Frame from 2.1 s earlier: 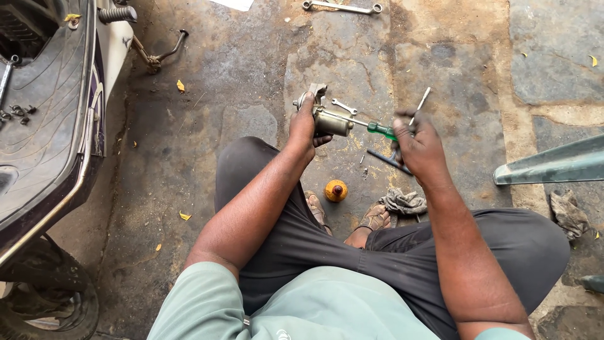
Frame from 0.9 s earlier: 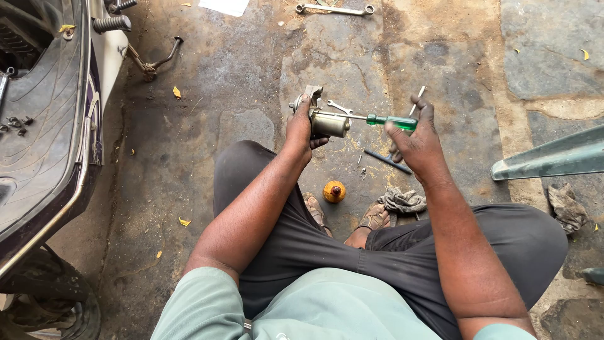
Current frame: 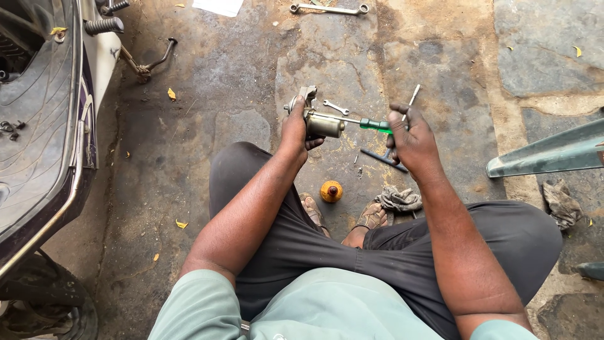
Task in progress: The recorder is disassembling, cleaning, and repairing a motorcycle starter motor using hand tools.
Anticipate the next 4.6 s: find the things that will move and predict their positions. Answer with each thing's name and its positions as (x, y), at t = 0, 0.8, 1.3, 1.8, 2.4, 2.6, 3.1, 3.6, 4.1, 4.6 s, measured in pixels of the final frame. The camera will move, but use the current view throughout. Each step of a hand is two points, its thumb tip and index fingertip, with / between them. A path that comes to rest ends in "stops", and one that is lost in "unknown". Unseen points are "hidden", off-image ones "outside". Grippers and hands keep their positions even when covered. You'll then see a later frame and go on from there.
metal starter motor: (318, 122) (319, 122) (319, 122) (319, 120) (317, 120) (319, 120) (341, 127) (326, 118) (314, 106) (325, 107)
green-handled screwdriver: (368, 124) (369, 120) (369, 121) (371, 120) (369, 123) (373, 120) (363, 138) (379, 137) (397, 124) (380, 130)
left hand: (301, 99)/(311, 111) (302, 99)/(311, 111) (300, 98)/(310, 110) (301, 96)/(312, 109) (300, 96)/(310, 108) (301, 95)/(311, 108) (337, 110)/(336, 116) (317, 98)/(310, 104) (290, 86)/(316, 98) (301, 88)/(329, 105)
right hand: (385, 119)/(406, 101) (391, 119)/(400, 106) (383, 128)/(394, 108) (385, 123)/(403, 98) (383, 126)/(396, 105) (389, 129)/(397, 107) (354, 138)/(366, 126) (378, 147)/(387, 142) (409, 121)/(408, 126) (386, 135)/(400, 123)

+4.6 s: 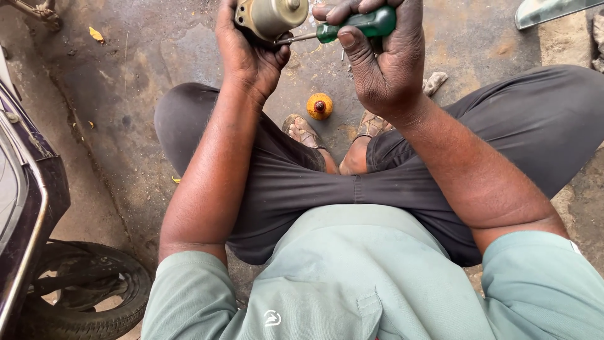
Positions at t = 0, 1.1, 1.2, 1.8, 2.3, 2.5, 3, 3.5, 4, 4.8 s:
metal starter motor: (270, 14) (255, 31) (259, 31) (273, 30) (273, 27) (266, 28) (259, 26) (249, 22) stops
green-handled screwdriver: (330, 32) (306, 81) (302, 79) (309, 76) (318, 75) (325, 76) (311, 79) (312, 69) (315, 50) (314, 36)
left hand: outside/(276, 8) outside outside outside outside (226, 0)/(240, 5) outside (198, 1)/outside (196, 8)/(233, 12) (199, 12)/(234, 16)
right hand: (342, 38)/(358, 11) (305, 90)/(293, 67) (312, 86)/(294, 67) (310, 89)/(301, 66) (311, 87)/(308, 67) (315, 87)/(314, 58) (304, 95)/(298, 70) (319, 73)/(321, 76) (337, 25)/(336, 35) (328, 39)/(334, 28)

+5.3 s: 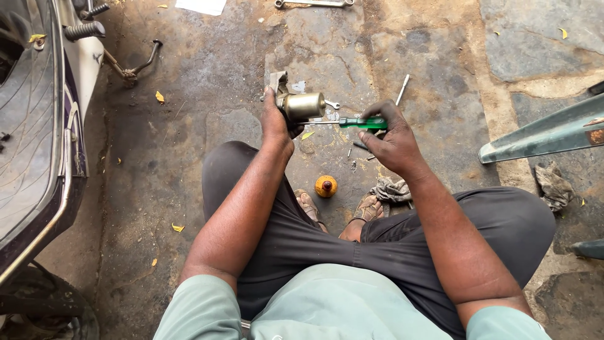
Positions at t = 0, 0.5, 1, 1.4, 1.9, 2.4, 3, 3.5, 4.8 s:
metal starter motor: (298, 106) (299, 107) (301, 108) (303, 107) (305, 107) (302, 107) (304, 105) (305, 105) (319, 105)
green-handled screwdriver: (347, 122) (350, 124) (351, 128) (353, 123) (354, 120) (355, 122) (356, 117) (360, 119) (399, 131)
left hand: (268, 90)/(289, 99) (270, 90)/(291, 100) (272, 91)/(293, 101) (273, 90)/(294, 100) (275, 90)/(294, 99) (273, 89)/(295, 98) (274, 89)/(293, 99) (275, 87)/(296, 97) (288, 89)/(315, 95)
right hand: (356, 129)/(366, 118) (365, 123)/(373, 105) (370, 121)/(379, 114) (366, 125)/(382, 99) (369, 123)/(381, 95) (374, 119)/(384, 100) (372, 131)/(385, 92) (379, 118)/(396, 92) (410, 106)/(416, 101)

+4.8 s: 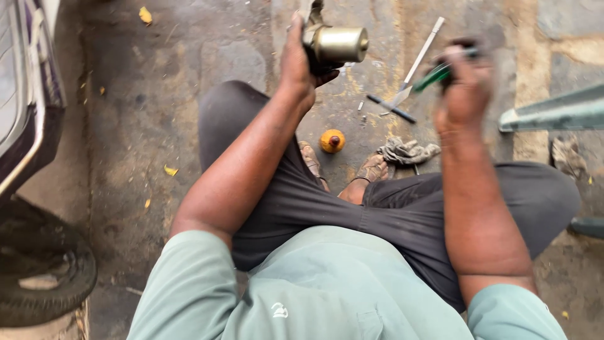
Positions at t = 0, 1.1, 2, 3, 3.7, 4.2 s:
metal starter motor: (332, 43) (337, 48) (357, 72) (360, 88) (360, 88) (358, 73)
green-handled screwdriver: (425, 82) (377, 93) hidden hidden hidden hidden
left hand: (297, 20)/(328, 31) (300, 27)/(323, 40) (352, 41)/(338, 34) (363, 109)/(358, 66) (362, 104)/(372, 66) (362, 89)/(362, 51)
right hand: (444, 52)/(452, 45) (366, 102)/(377, 87) (357, 102)/(365, 89) (342, 128)/(346, 115) (343, 124)/(344, 118) (341, 111)/(347, 106)

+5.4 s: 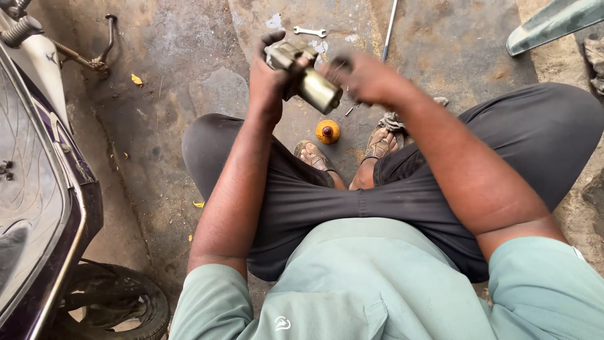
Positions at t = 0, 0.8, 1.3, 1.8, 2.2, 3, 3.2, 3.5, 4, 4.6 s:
metal starter motor: (308, 80) (317, 92) (316, 92) (313, 92) (295, 76) (281, 68) (270, 68) stops
green-handled screwdriver: hidden (380, 81) (380, 82) (385, 80) (357, 72) (354, 91) (387, 52) (340, 80) (340, 77) (339, 83)
left hand: (305, 67)/(280, 34) (309, 61)/(316, 60) (306, 60)/(317, 62) (304, 61)/(313, 59) (290, 52)/(261, 42) (273, 49)/(243, 32) (259, 49)/(230, 31) (259, 48)/(232, 32) (263, 48)/(233, 28) (270, 51)/(238, 28)
right hand: (318, 84)/(328, 77) (506, 6)/(437, 55) (516, 13)/(439, 59) (544, 10)/(457, 59) (393, 18)/(381, 36) (345, 82)/(329, 64) (371, 40)/(360, 23) (333, 90)/(325, 63) (331, 85)/(322, 65) (327, 90)/(318, 72)

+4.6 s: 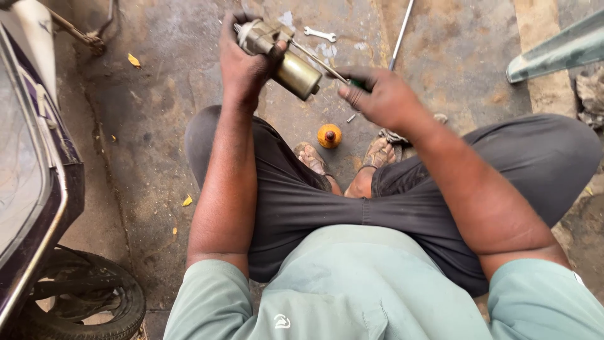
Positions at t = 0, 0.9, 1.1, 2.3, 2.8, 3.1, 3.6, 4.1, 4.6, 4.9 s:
metal starter motor: (286, 66) (292, 65) (294, 66) (300, 66) stops
green-handled screwdriver: (354, 84) (356, 47) (357, 51) (364, 48) stops
left hand: (287, 44)/(257, 18) (284, 46)/(265, 42) (285, 44)/(269, 42) (290, 52)/(266, 42) (290, 51)/(267, 42) (289, 51)/(270, 43) (289, 51)/(265, 43) stops
right hand: (341, 90)/(334, 71) (373, 46)/(384, 25) (376, 46)/(390, 19) (386, 45)/(404, 3) (381, 40)/(406, 2) (385, 40)/(404, 9) (389, 42)/(411, 6) (386, 42)/(407, 0) (387, 49)/outside (379, 42)/(401, 5)

